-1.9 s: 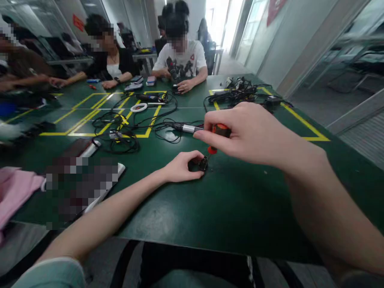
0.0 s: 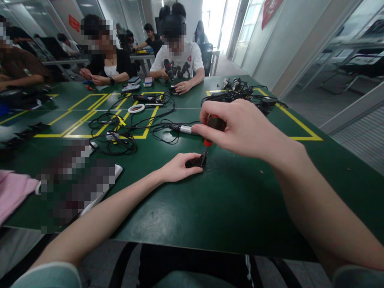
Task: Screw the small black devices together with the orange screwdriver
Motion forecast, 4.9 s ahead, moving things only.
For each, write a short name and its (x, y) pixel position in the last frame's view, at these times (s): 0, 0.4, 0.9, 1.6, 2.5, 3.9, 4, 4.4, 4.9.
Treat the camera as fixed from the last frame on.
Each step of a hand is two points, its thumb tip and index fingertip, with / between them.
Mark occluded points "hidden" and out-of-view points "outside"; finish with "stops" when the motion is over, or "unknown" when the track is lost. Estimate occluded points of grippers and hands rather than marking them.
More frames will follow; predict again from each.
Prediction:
orange and black screwdriver: (209, 138) (208, 132) (218, 123) (206, 141) (205, 143) (227, 128) (232, 132) (216, 132) (207, 137)
left hand: (203, 171)/(207, 162) (203, 167)/(206, 161) (203, 160)/(199, 157) (199, 158)/(197, 159) (198, 159)/(197, 160) (196, 172)/(202, 159) (196, 171)/(203, 161) (203, 173)/(199, 164) (204, 174)/(200, 164)
right hand: (195, 127)/(202, 129) (205, 123)/(198, 118) (209, 130)/(208, 133) (198, 151)/(196, 150) (197, 151)/(197, 153) (212, 129)/(205, 131) (212, 120)/(207, 125) (197, 105)/(212, 125) (191, 119)/(202, 131)

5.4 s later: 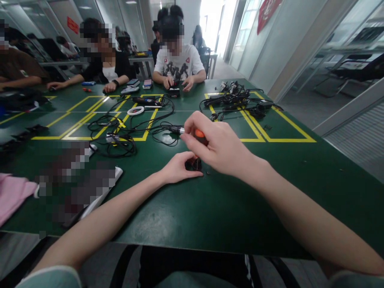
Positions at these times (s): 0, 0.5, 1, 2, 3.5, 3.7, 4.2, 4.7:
orange and black screwdriver: (197, 147) (206, 139) (203, 142) (200, 142) (197, 134) (198, 134) (201, 134) (202, 134)
small black device: (193, 165) (193, 165) (191, 163) (202, 164) (205, 161) stops
left hand: (204, 175)/(201, 164) (202, 175)/(198, 164) (200, 172)/(194, 167) (215, 139)/(215, 131) (215, 125)/(212, 120) (206, 118)/(216, 116) (212, 123)/(223, 110) (211, 124)/(219, 110)
right hand: (181, 137)/(184, 137) (194, 148)/(192, 141) (198, 150)/(193, 145) (197, 169)/(185, 157) (199, 165)/(194, 161) (199, 165)/(194, 161) (199, 166)/(193, 160) (206, 167)/(194, 158)

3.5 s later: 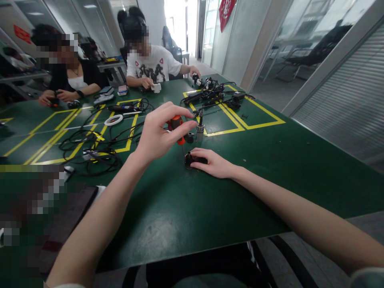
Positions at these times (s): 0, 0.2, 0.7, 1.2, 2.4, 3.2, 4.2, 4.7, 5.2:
orange and black screwdriver: (179, 135) (181, 135) (183, 134) (185, 134) (179, 136) (181, 134) (185, 136) (184, 139) (189, 140)
left hand: (195, 123)/(192, 119) (185, 118)/(195, 114) (192, 122)/(200, 108) (191, 123)/(197, 108) (189, 119)/(182, 125) (193, 119)/(194, 116) (200, 123)/(190, 121) (193, 116)/(194, 128) (209, 129)/(191, 129)
right hand: (189, 165)/(184, 161) (189, 165)/(184, 161) (190, 166)/(183, 161) (196, 166)/(183, 159) (192, 159)/(190, 163) (195, 160)/(191, 163) (191, 170)/(185, 161) stops

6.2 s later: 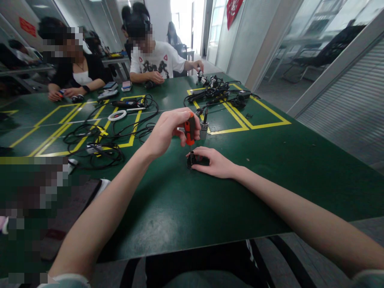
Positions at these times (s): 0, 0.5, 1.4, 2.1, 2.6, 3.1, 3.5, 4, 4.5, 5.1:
left hand: (198, 105)/(196, 129) (201, 100)/(197, 120) (203, 106)/(204, 129) (199, 116)/(195, 125) (194, 107)/(204, 124) (203, 114)/(200, 119) (197, 109)/(200, 121) (192, 103)/(204, 125) (201, 112)/(202, 121) (195, 106)/(202, 122)

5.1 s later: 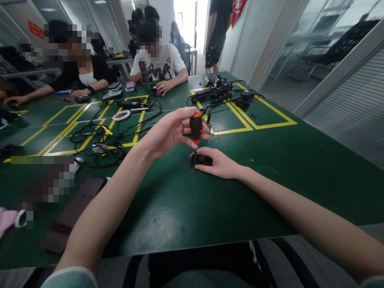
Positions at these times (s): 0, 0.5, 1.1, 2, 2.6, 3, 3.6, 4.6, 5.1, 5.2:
left hand: (199, 106)/(205, 122) (205, 114)/(207, 123) (204, 114)/(209, 123) (206, 117)/(209, 122) (195, 98)/(206, 120) (204, 111)/(207, 122) (199, 101)/(207, 120) (194, 102)/(207, 121) (205, 118)/(206, 119) (205, 121)/(207, 121)

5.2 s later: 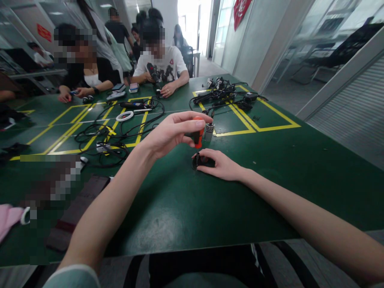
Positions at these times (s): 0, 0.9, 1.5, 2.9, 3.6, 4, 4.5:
orange and black screwdriver: (199, 139) (198, 139) (195, 137) (204, 139) (206, 140) (208, 139) (209, 139)
small black device: (203, 161) (203, 161) (203, 161) (193, 161) stops
left hand: (209, 123)/(210, 123) (207, 117)/(203, 125) (195, 111)/(205, 125) (192, 176)/(199, 166) (200, 171)/(200, 165) stops
right hand: (196, 168)/(192, 160) (196, 168)/(193, 160) (196, 168)/(192, 160) (191, 134)/(185, 127) (196, 131)/(186, 125) (197, 130)/(191, 129) (196, 132)/(200, 129)

